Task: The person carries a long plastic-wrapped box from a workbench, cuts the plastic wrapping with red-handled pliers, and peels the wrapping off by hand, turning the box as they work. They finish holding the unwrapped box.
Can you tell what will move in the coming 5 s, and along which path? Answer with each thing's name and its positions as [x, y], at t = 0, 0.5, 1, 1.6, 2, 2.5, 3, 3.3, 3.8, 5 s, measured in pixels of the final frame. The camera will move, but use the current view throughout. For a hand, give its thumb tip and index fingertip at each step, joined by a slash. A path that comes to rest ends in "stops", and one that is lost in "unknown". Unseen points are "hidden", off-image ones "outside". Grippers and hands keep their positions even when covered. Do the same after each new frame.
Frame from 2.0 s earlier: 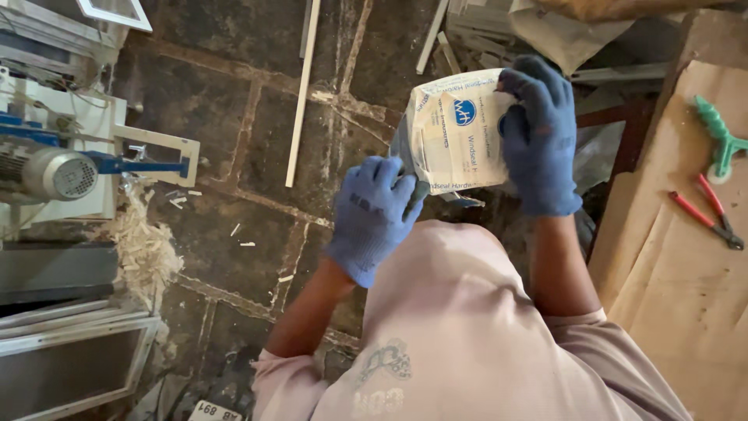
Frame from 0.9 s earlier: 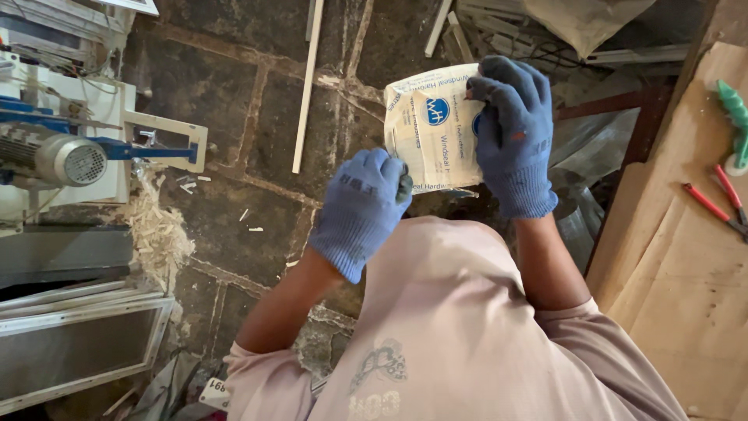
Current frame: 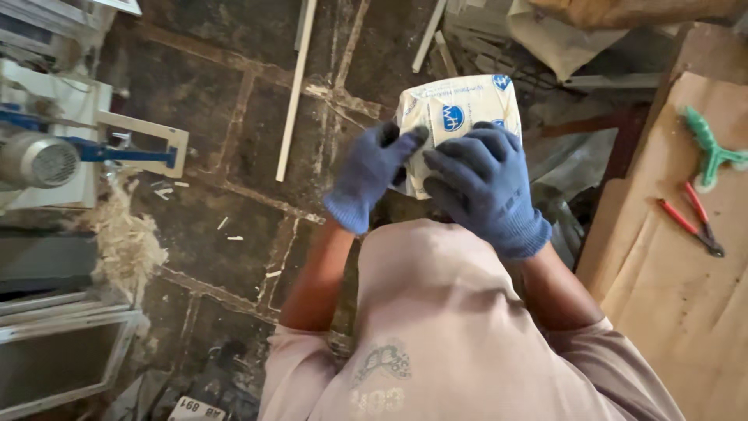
long box wrapped in white and blue printed tape: [458, 131] [460, 137] [463, 141] [469, 147] [458, 149] [452, 143] [450, 138] [432, 133] stops
left hand: [421, 134]/[417, 145] [422, 151]/[431, 165] [426, 114]/[404, 134] [425, 150]/[426, 147] [412, 146]/[413, 138] [414, 134]/[409, 148] [396, 126]/[403, 123] [384, 121]/[382, 146] [420, 124]/[384, 76] [418, 184]/[367, 162]
right hand: [432, 186]/[435, 159] [430, 191]/[423, 174] [421, 187]/[422, 176] [427, 197]/[432, 188] [427, 218]/[426, 207] [432, 209]/[423, 187] [427, 215]/[422, 202] [446, 204]/[442, 183] [432, 200]/[419, 182] [473, 122]/[490, 79]

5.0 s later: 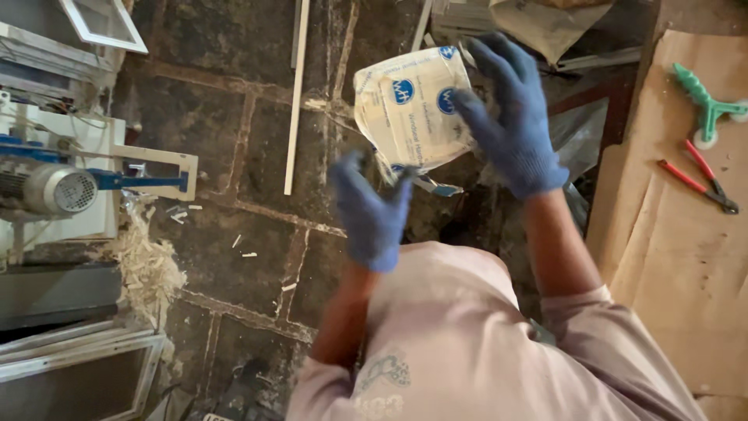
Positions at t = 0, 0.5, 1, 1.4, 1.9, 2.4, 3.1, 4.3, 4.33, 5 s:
long box wrapped in white and blue printed tape: [416, 111] [415, 119] [407, 130] [402, 158] [399, 158] [412, 109] [465, 60] [419, 56] [421, 59] [430, 91]
short white tape strip: hidden [381, 145] [349, 136] [319, 75] hidden hidden hidden hidden hidden hidden
crumpled white and blue tape scrap: hidden [416, 65] [426, 45] [439, 84] [455, 85] [477, 97] [475, 109] [466, 109] [467, 112] hidden
left hand: [414, 168]/[360, 149] [399, 188]/[393, 178] [326, 143]/[334, 135] [295, 106]/[289, 102] [377, 157]/[353, 153] [366, 88]/[331, 55] [461, 34]/outside [404, 27]/outside [406, 31]/outside [421, 80]/[404, 40]
right hand: [461, 95]/[474, 49] [435, 78]/[420, 54] [427, 95]/[428, 38] [439, 132]/[442, 76] [482, 123]/[457, 87] [438, 155]/[482, 89] [457, 107]/[479, 102] [460, 124]/[473, 116] [459, 123]/[473, 120] [440, 142]/[432, 113]

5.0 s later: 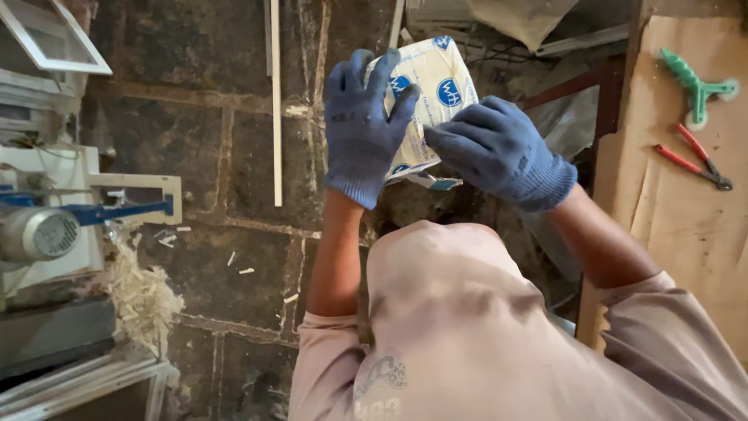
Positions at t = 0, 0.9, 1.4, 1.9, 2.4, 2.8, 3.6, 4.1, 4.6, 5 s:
long box wrapped in white and blue printed tape: [425, 105] [423, 113] [419, 108] [423, 99] [412, 104] [419, 98] [387, 115] [386, 160] [361, 152] [364, 135]
crumpled white and blue tape scrap: hidden hidden hidden hidden hidden hidden [483, 159] [457, 132] [463, 152] [450, 145]
left hand: [414, 93]/[392, 53] [422, 100]/[398, 61] [414, 94]/[387, 51] [419, 82]/[393, 41] [466, 65]/[450, 25] [470, 46]/[431, 13] [412, 51]/[395, 38] [423, 161]/[424, 131] [453, 194]/[434, 136] [434, 172]/[430, 162]
right hand: [441, 158]/[430, 129] [458, 168]/[438, 140] [444, 165]/[426, 130] [455, 169]/[444, 153] [445, 163]/[450, 161] [457, 163]/[457, 157] [493, 172]/[488, 168] [450, 176]/[448, 146] [512, 162]/[467, 151] [499, 152]/[452, 147]

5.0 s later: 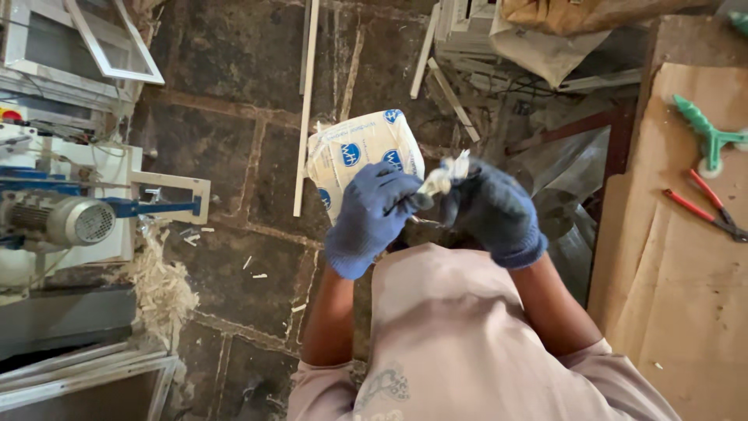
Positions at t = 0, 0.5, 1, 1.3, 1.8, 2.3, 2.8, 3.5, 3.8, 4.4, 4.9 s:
long box wrapped in white and blue printed tape: [365, 159] [365, 159] [365, 159] [360, 155] [355, 160] [350, 163] [346, 168] [339, 170] [330, 159] [345, 154] [367, 138]
crumpled white and blue tape scrap: [445, 175] [421, 168] [387, 169] [354, 140] [363, 146] [355, 149] [353, 155] [343, 162] [332, 145] [350, 139] [365, 124]
left hand: [427, 200]/[424, 190] [424, 194]/[411, 158] [382, 168]/[380, 155] [346, 148]/[344, 133] [355, 152]/[354, 136] [350, 155]/[350, 140] [349, 165]/[349, 147] [338, 174]/[322, 162] [337, 151]/[315, 146] [357, 149]/[333, 141] [376, 130]/[347, 123]
right hand: [491, 186]/[450, 177] [505, 185]/[449, 172] [472, 199]/[445, 174] [434, 189]/[416, 162] [434, 178]/[410, 168] [429, 176]/[392, 170] [419, 178]/[383, 177] [414, 184]/[376, 181] [403, 164]/[371, 152] [415, 159]/[378, 166] [444, 134]/[440, 134]

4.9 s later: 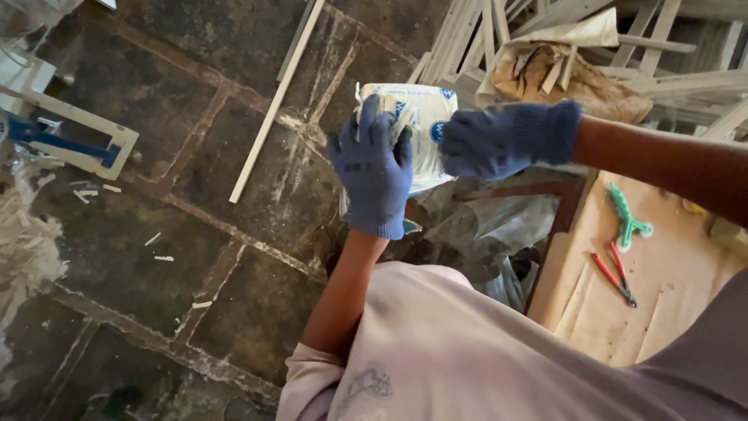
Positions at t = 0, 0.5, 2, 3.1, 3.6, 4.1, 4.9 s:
long box wrapped in white and blue printed tape: [406, 136] [388, 141] [381, 161] [373, 136] [374, 145] [361, 151] [364, 157]
crumpled white and blue tape scrap: [403, 123] [376, 118] [390, 109] [383, 76] [386, 90] [374, 102] [382, 122]
long cream tape strip: hidden hidden [377, 211] [413, 171] [408, 176] [405, 181] [436, 183]
left hand: [410, 133]/[387, 116] [378, 131]/[364, 116] [405, 122]/[376, 98] [395, 85]/[368, 65] [398, 99]/[370, 83] [385, 115]/[361, 86] [396, 135]/[389, 107]
right hand: [466, 157]/[465, 155] [442, 153]/[452, 159] [371, 228]/[379, 241] [409, 184]/[431, 164] [420, 185]/[422, 174] [422, 184]/[420, 187] [478, 158]/[444, 162]

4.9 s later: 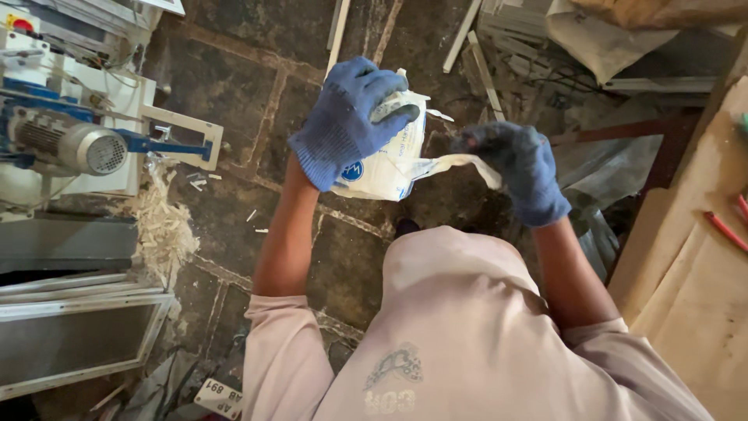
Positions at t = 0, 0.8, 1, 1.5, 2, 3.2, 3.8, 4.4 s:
long box wrapped in white and blue printed tape: [381, 146] [355, 156] [366, 135] [341, 139] [344, 154] [326, 138] [343, 133] [374, 124]
long cream tape strip: [460, 164] [375, 194] [375, 185] [413, 163] [535, 100] hidden hidden hidden
twisted white tape strip: hidden hidden hidden hidden hidden [367, 172] [433, 188] [537, 216]
left hand: [413, 116]/[402, 87] [404, 94]/[378, 61] [382, 86]/[347, 76] [348, 84]/[323, 75] [370, 119]/[355, 96] [333, 80]/[325, 70] [351, 56]/[332, 65] [321, 13]/[336, 9]
right hand: [507, 130]/[469, 138] [373, 211]/[380, 224] [376, 203]/[379, 211] [444, 197]/[447, 202] [592, 135]/[585, 146] [374, 169]/[379, 163] [430, 161]/[420, 160] [550, 191]/[552, 198]

